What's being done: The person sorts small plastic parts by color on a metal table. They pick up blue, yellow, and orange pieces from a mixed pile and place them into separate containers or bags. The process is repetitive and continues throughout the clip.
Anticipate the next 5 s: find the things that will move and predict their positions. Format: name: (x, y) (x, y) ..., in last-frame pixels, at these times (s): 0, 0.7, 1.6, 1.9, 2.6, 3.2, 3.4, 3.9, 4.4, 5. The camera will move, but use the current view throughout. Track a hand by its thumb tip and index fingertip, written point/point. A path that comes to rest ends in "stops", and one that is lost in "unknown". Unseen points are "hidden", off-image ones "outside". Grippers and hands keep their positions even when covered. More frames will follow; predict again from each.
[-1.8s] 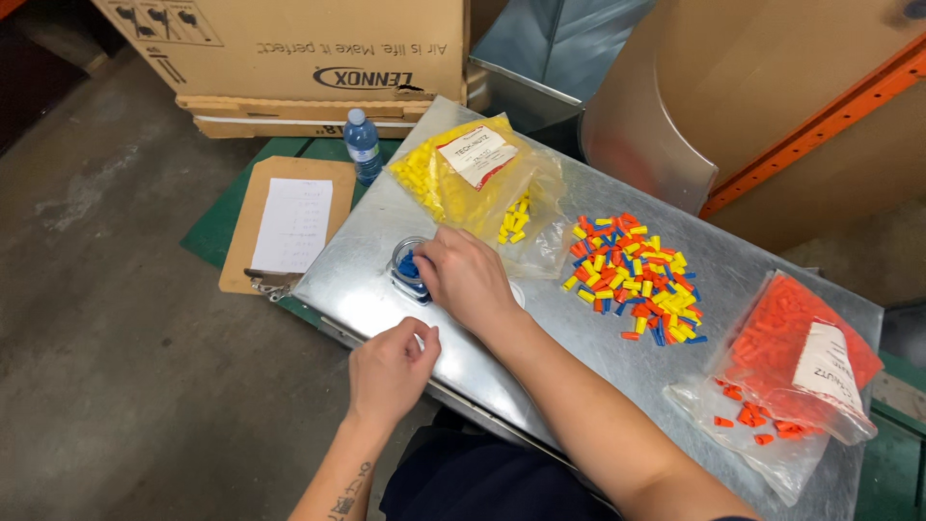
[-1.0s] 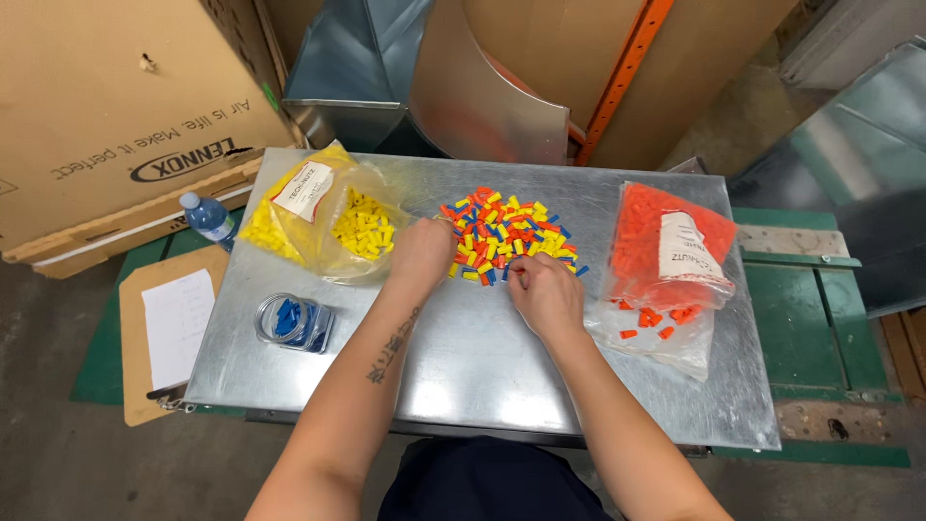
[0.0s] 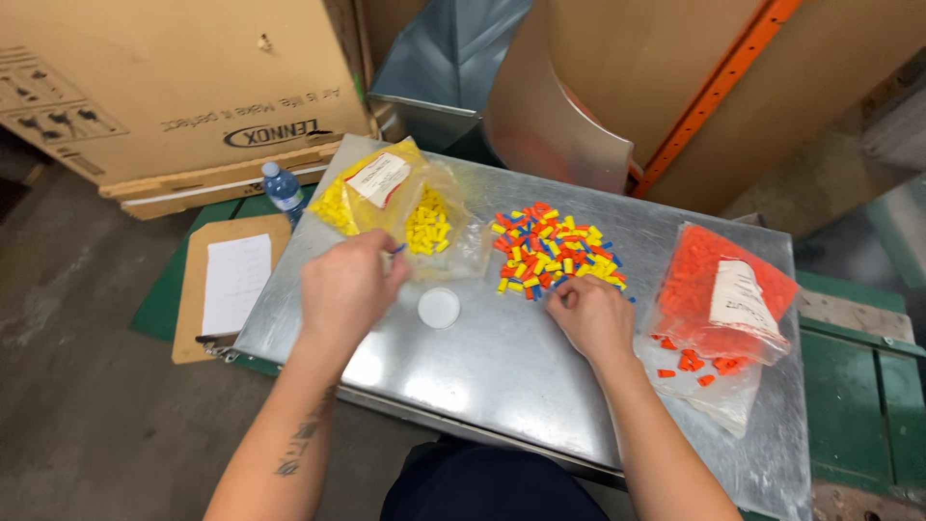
small blue plastic piece: (557, 287) (328, 283) hidden hidden hidden hidden hidden hidden hidden hidden
small blue plastic piece: hidden hidden hidden hidden hidden (445, 241) (347, 259) (320, 288) hidden hidden
left hand: (398, 263)/(392, 256) (335, 406)/(302, 355) (511, 267)/(507, 260) (515, 239)/(510, 236) (517, 252)/(508, 241) (446, 256)/(436, 246) (348, 270)/(339, 264) (325, 302)/(320, 294) (345, 322)/(345, 322) (396, 328)/(395, 334)
right hand: (555, 301)/(561, 302) (333, 281)/(339, 277) (620, 310)/(620, 294) (620, 313)/(623, 302) (634, 315)/(633, 308) (637, 306)/(650, 309) (640, 305)/(647, 308) (606, 290)/(615, 295) (613, 294)/(616, 299) (620, 294)/(627, 300)

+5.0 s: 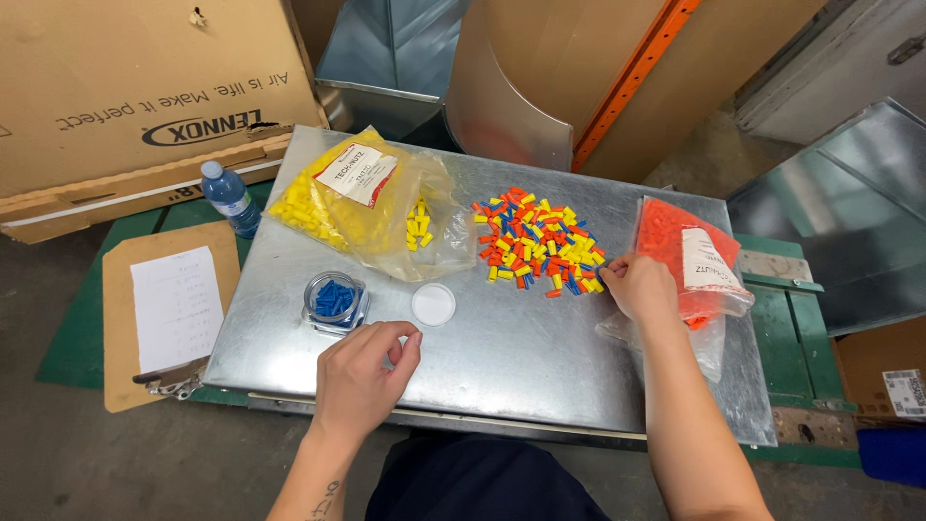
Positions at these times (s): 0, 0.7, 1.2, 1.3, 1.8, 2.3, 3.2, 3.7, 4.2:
small blue plastic piece: (602, 266) (607, 276) (611, 283) (606, 273) (332, 289) hidden hidden hidden hidden
left hand: (412, 335)/(412, 341) (417, 358)/(414, 362) (439, 364)/(436, 371) (438, 366)/(434, 373) (394, 403)/(394, 409) (437, 374)/(434, 373) (485, 266)/(484, 268) (491, 261)/(484, 270) (500, 278)/(490, 269)
right hand: (603, 272)/(608, 276) (600, 288)/(610, 286) (608, 294)/(612, 286) (603, 283)/(605, 279) (337, 298)/(334, 291) (434, 315)/(428, 298) (592, 381)/(587, 368) (586, 373)/(580, 363) (579, 295)/(583, 287)

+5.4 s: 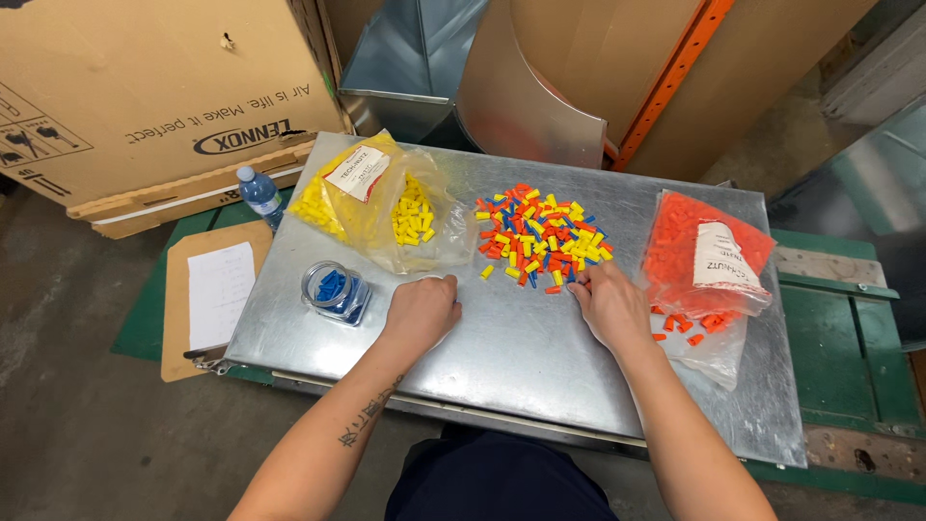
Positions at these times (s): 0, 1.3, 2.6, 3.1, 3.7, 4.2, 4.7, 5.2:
small blue plastic piece: (580, 278) (589, 301) hidden hidden hidden hidden hidden hidden
small blue plastic piece: hidden (525, 279) (525, 279) (525, 279) (538, 283) (387, 289) (309, 293) hidden
small blue plastic piece: hidden (573, 287) (573, 287) (573, 287) (573, 287) (574, 289) (571, 289) (523, 296)
left hand: (454, 307)/(445, 300) (443, 306)/(437, 304) (387, 357)/(385, 360) (512, 285)/(511, 275) (524, 288)/(526, 284) (388, 304)/(387, 295) (315, 306)/(312, 294) (410, 364)/(412, 348)
right hand: (574, 288)/(583, 285) (592, 308)/(590, 308) (395, 280)/(394, 266) (603, 348)/(604, 341) (600, 347)/(598, 344) (580, 299)/(584, 296) (573, 301)/(579, 301) (524, 306)/(530, 301)

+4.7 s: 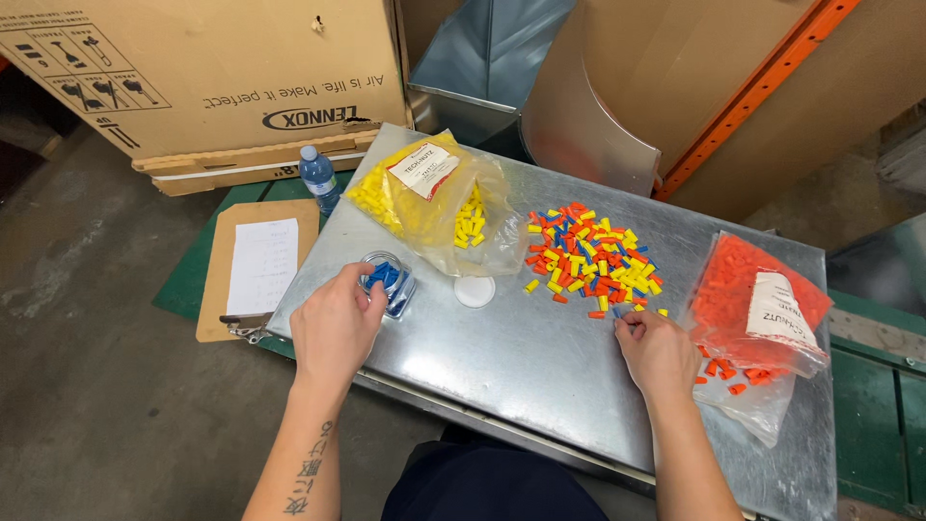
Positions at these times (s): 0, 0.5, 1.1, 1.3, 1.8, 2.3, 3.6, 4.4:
small blue plastic piece: (616, 314) (571, 314) (382, 258) hidden hidden hidden hidden hidden
small blue plastic piece: hidden hidden hidden hidden hidden (592, 277) (366, 257) hidden
left hand: (375, 292)/(372, 279) (456, 364)/(459, 349) (436, 398)/(432, 396) (441, 392)/(439, 389) (523, 317)/(519, 316) (568, 276)/(570, 283) (362, 266)/(358, 264) (380, 302)/(381, 302)
right hand: (621, 327)/(626, 328) (576, 324)/(581, 320) (379, 263)/(385, 265) (393, 291)/(389, 275) (542, 391)/(535, 381) (615, 428)/(606, 416) (590, 290)/(594, 273) (573, 279)/(577, 268)

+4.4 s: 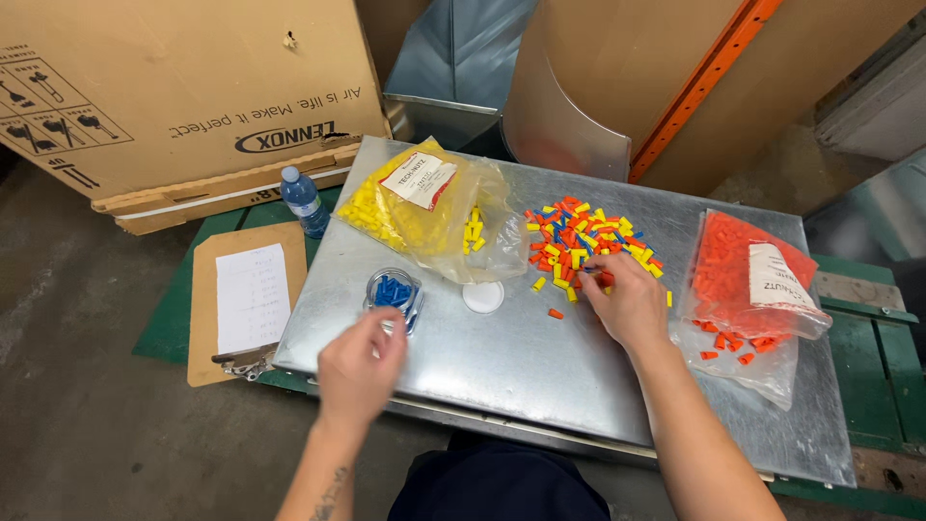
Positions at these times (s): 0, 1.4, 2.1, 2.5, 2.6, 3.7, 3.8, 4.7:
orange wire nut: (556, 314) (572, 316) (647, 365) (749, 353) (746, 351) hidden hidden hidden
orange wire nut: hidden hidden hidden hidden hidden (598, 296) (601, 311) (600, 358)
left hand: (399, 326)/(400, 326) (557, 339)/(554, 322) (631, 372)/(618, 366) (724, 368)/(719, 358) (726, 362)/(721, 351) (595, 302)/(598, 285) (600, 318)/(605, 302) (597, 362)/(597, 359)
right hand: (584, 278)/(586, 267) (614, 363)/(609, 356) (761, 361)/(764, 354) (746, 389)/(750, 374) (745, 395)/(747, 382) (652, 307)/(659, 300) (649, 309)/(656, 302) (631, 357)/(634, 338)

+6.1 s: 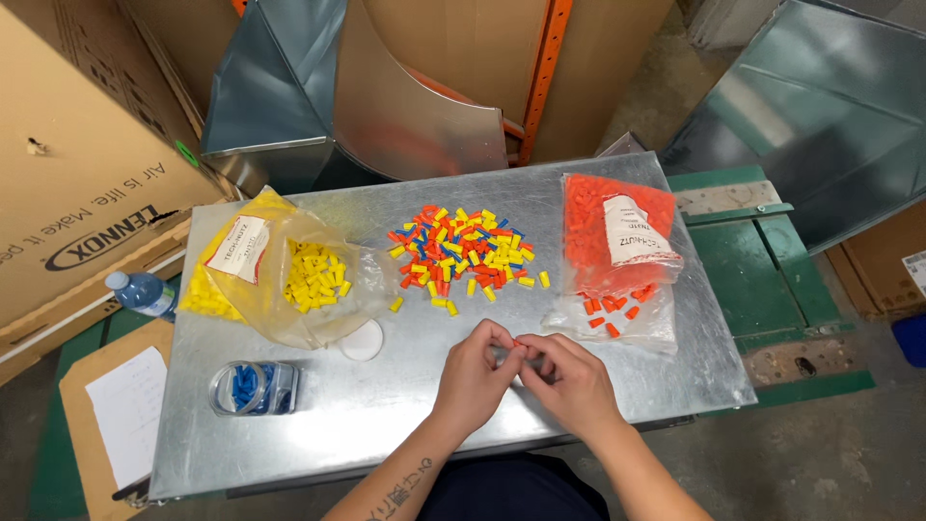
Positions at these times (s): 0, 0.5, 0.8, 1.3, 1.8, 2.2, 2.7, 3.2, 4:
orange wire nut: (518, 344) (609, 306) hidden hidden hidden hidden hidden hidden hidden
orange wire nut: hidden (492, 291) (523, 311) (577, 344) (607, 303) hidden hidden hidden hidden
orange wire nut: hidden hidden hidden hidden hidden (418, 275) (422, 306) (444, 360) hidden
orange wire nut: hidden hidden hidden hidden hidden hidden (494, 281) (546, 308) hidden
left hand: (521, 352)/(508, 352) (502, 301)/(496, 286) (489, 291)/(480, 288) (574, 351)/(570, 347) (426, 290)/(421, 272) (410, 288)/(410, 278) (421, 318)/(415, 308) (444, 372)/(442, 363) (594, 306)/(592, 301)
right hand: (524, 365)/(519, 342) (607, 327)/(610, 316) (615, 343)/(613, 331) (582, 360)/(581, 339) (610, 314)/(613, 304) (551, 315)/(547, 305) (504, 294)/(501, 278) (546, 316)/(544, 306) (635, 357)/(640, 337)

